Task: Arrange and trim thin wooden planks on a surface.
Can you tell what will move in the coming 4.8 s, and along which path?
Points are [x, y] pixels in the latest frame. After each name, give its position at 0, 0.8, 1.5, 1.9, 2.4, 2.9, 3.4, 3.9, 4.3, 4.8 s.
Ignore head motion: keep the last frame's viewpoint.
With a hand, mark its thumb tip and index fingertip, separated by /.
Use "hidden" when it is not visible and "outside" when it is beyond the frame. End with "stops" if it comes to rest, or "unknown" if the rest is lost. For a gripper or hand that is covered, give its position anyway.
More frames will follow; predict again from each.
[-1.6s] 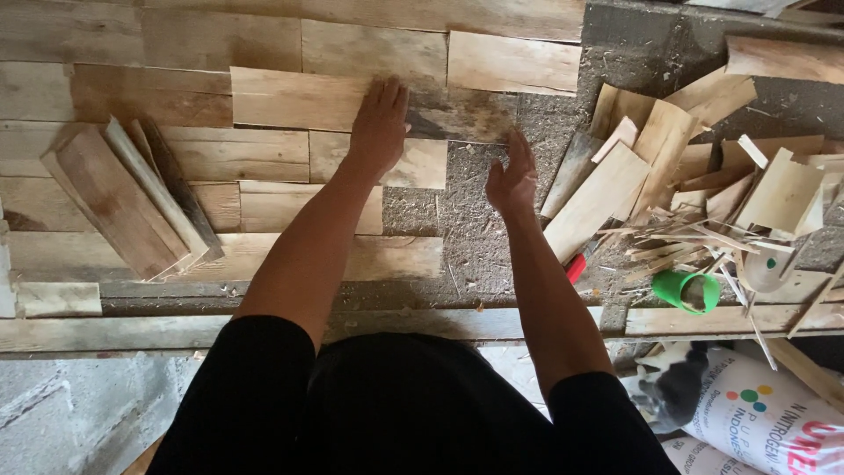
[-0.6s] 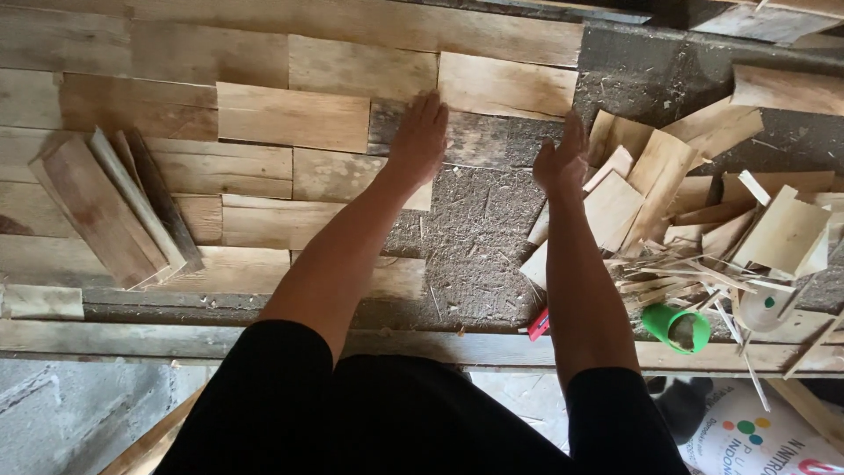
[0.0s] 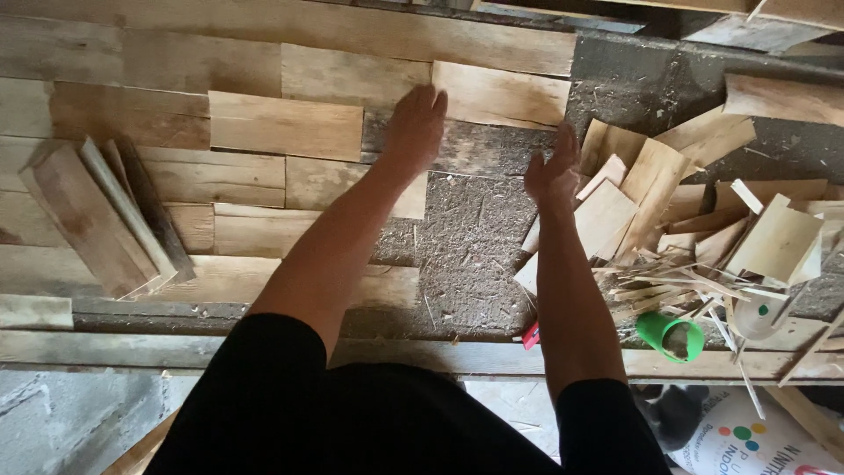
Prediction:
dark stained wooden plank: [451, 145] [424, 142] stops
reddish-brown wooden plank: [90, 220] [90, 220] [90, 220] [90, 220] [90, 220] [90, 220] [90, 220] [89, 187] [86, 187] [76, 194]
left hand: [434, 116]/[439, 90] [442, 104]/[446, 57] [379, 205]/[367, 171] [283, 348]/[251, 329] [283, 346]/[239, 328] [244, 333]/[205, 315] [155, 270]/[123, 261] [169, 229]/[98, 228] [118, 228]/[89, 228] [111, 252]/[92, 244]
right hand: [541, 153]/[566, 123] [537, 157]/[567, 115] [527, 160]/[565, 127] [495, 273]/[513, 250] [495, 314]/[528, 295] [498, 309]/[522, 292] [484, 312]/[511, 297] [482, 315]/[509, 300] [493, 312]/[505, 292] [508, 302]/[519, 283]

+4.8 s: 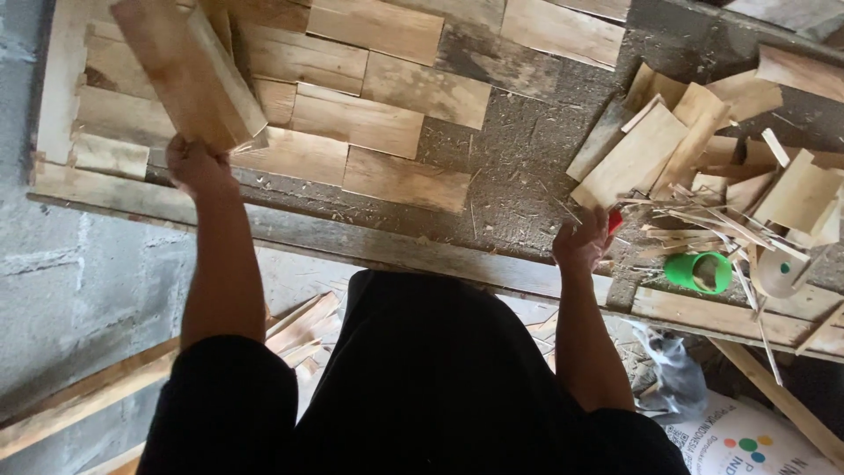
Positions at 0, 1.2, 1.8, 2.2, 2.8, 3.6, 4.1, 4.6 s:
reddish-brown wooden plank: [182, 73] [486, 169] [484, 158] [473, 162] [485, 149] [479, 146] stops
left hand: [199, 141]/[183, 131] [408, 184]/[401, 162] [412, 178]/[409, 169] [405, 165]/[407, 155] [403, 177]/[410, 155] stops
right hand: [570, 222]/[582, 204] [540, 179]/[530, 171] [529, 173]/[525, 161] [533, 181]/[533, 178] [537, 171]/[543, 169] stops

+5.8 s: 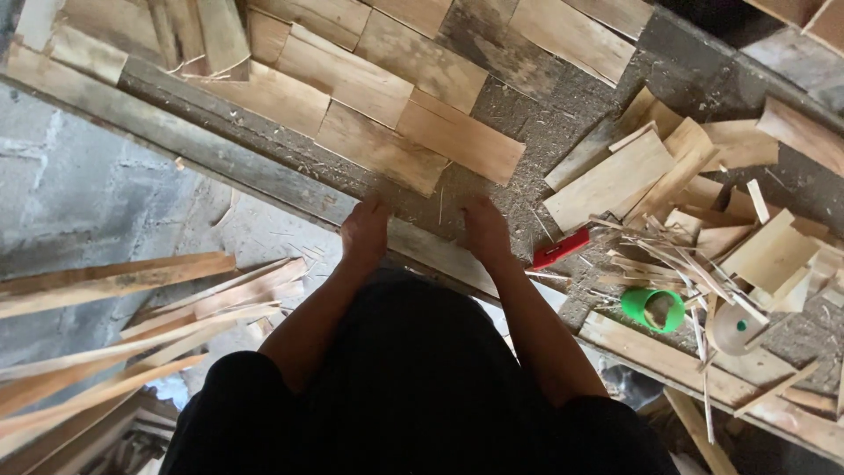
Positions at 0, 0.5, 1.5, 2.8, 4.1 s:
pale wooden plank: [609, 181] [609, 181] [609, 181] [644, 161] [570, 205]
left hand: [385, 219]/[388, 212] [401, 221]/[404, 212] [415, 249]/[415, 242] [434, 222]/[428, 213] [491, 189]/[489, 175]
right hand: [466, 215]/[464, 207] [459, 234]/[457, 226] [531, 239]/[527, 232] [629, 175]/[606, 132] [614, 219]/[604, 216]

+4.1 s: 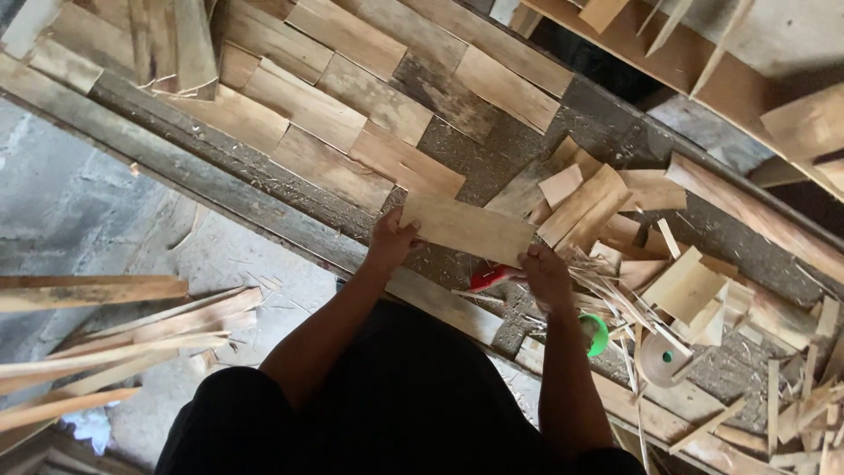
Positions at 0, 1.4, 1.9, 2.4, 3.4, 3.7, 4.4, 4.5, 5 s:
pale wooden plank: [468, 228] [410, 218] [440, 216] [433, 206] [427, 208] [425, 207] [419, 203] [418, 202] [394, 199]
left hand: [418, 223]/[419, 212] [375, 228]/[372, 227] [381, 226]/[380, 220] [372, 203]/[379, 189] [377, 211]/[383, 200] [374, 212]/[382, 199] [372, 209]/[380, 198] [369, 209]/[380, 197] [375, 180]/[374, 172]
right hand: [523, 255]/[516, 253] [464, 246]/[462, 242] [493, 242]/[495, 235] [491, 242]/[487, 233] [485, 249]/[488, 240] [485, 250]/[493, 242] [479, 243]/[482, 242] [477, 243]/[485, 235] [485, 254]/[491, 238]

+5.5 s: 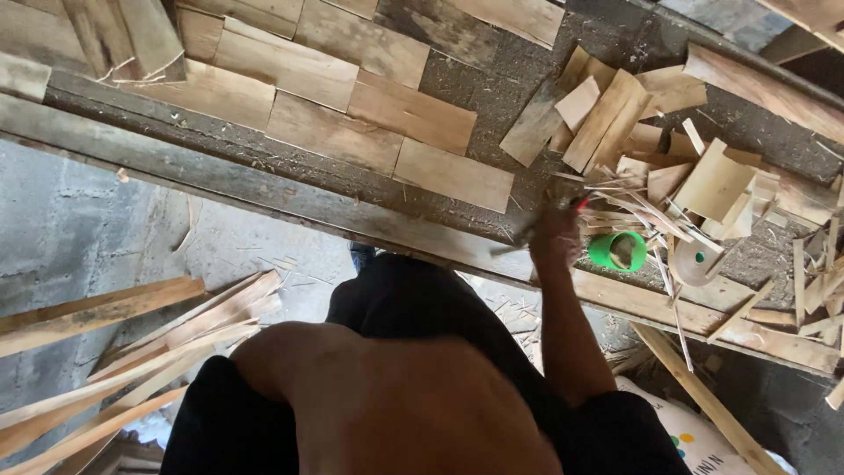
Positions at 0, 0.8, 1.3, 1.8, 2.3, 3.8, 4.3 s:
greyish wooden plank: [533, 127] [533, 127] [533, 127] [533, 127] [556, 140] [532, 144] [532, 144]
pile of wood scraps: [663, 182] [670, 182] [681, 182] [691, 184] [702, 191] [733, 210] [751, 225]
red utility knife: [578, 207] [579, 254] stops
left hand: [481, 305]/[483, 257] [504, 468]/[566, 404] [422, 247]/[433, 229] [429, 238]/[437, 230] [429, 237]/[435, 229] [430, 234]/[434, 222] [473, 231]/[474, 225]
right hand: [544, 219]/[545, 218] [556, 164]/[548, 124] [542, 165]/[522, 108] [553, 148]/[549, 117] [562, 168]/[571, 121] [598, 187]/[600, 152] [618, 193]/[630, 172]

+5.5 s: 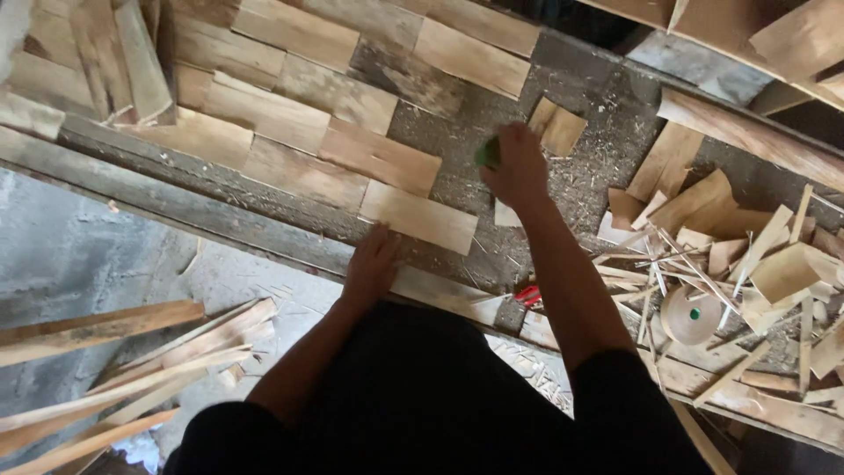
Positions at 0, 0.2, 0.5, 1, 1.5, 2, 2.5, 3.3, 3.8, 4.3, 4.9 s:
green plastic cup: [492, 153] [473, 131] stops
greyish wooden plank: [506, 211] [506, 211] [506, 211] [582, 172] [607, 152] [584, 206] [593, 221] stops
short brown wood piece: [557, 127] [557, 127] [557, 127] [557, 127] [576, 116] [675, 154] [629, 172] stops
left hand: [400, 260]/[396, 236] [394, 279]/[393, 242] [395, 278]/[392, 243] [398, 274]/[392, 242] [398, 277]/[392, 244] [397, 272]/[393, 242] [398, 268]/[397, 243] [364, 267]/[370, 242] [339, 299]/[347, 273] [360, 306]/[366, 283] [408, 304]/[418, 269]
right hand: [483, 169]/[496, 131] [467, 152]/[476, 106] [468, 154]/[480, 95] [535, 188]/[569, 159] [525, 141]/[538, 114] [594, 175]/[618, 150] [518, 199]/[542, 173] [506, 256]/[531, 235] [419, 332]/[439, 310] [493, 330]/[512, 320] [595, 333]/[611, 331]

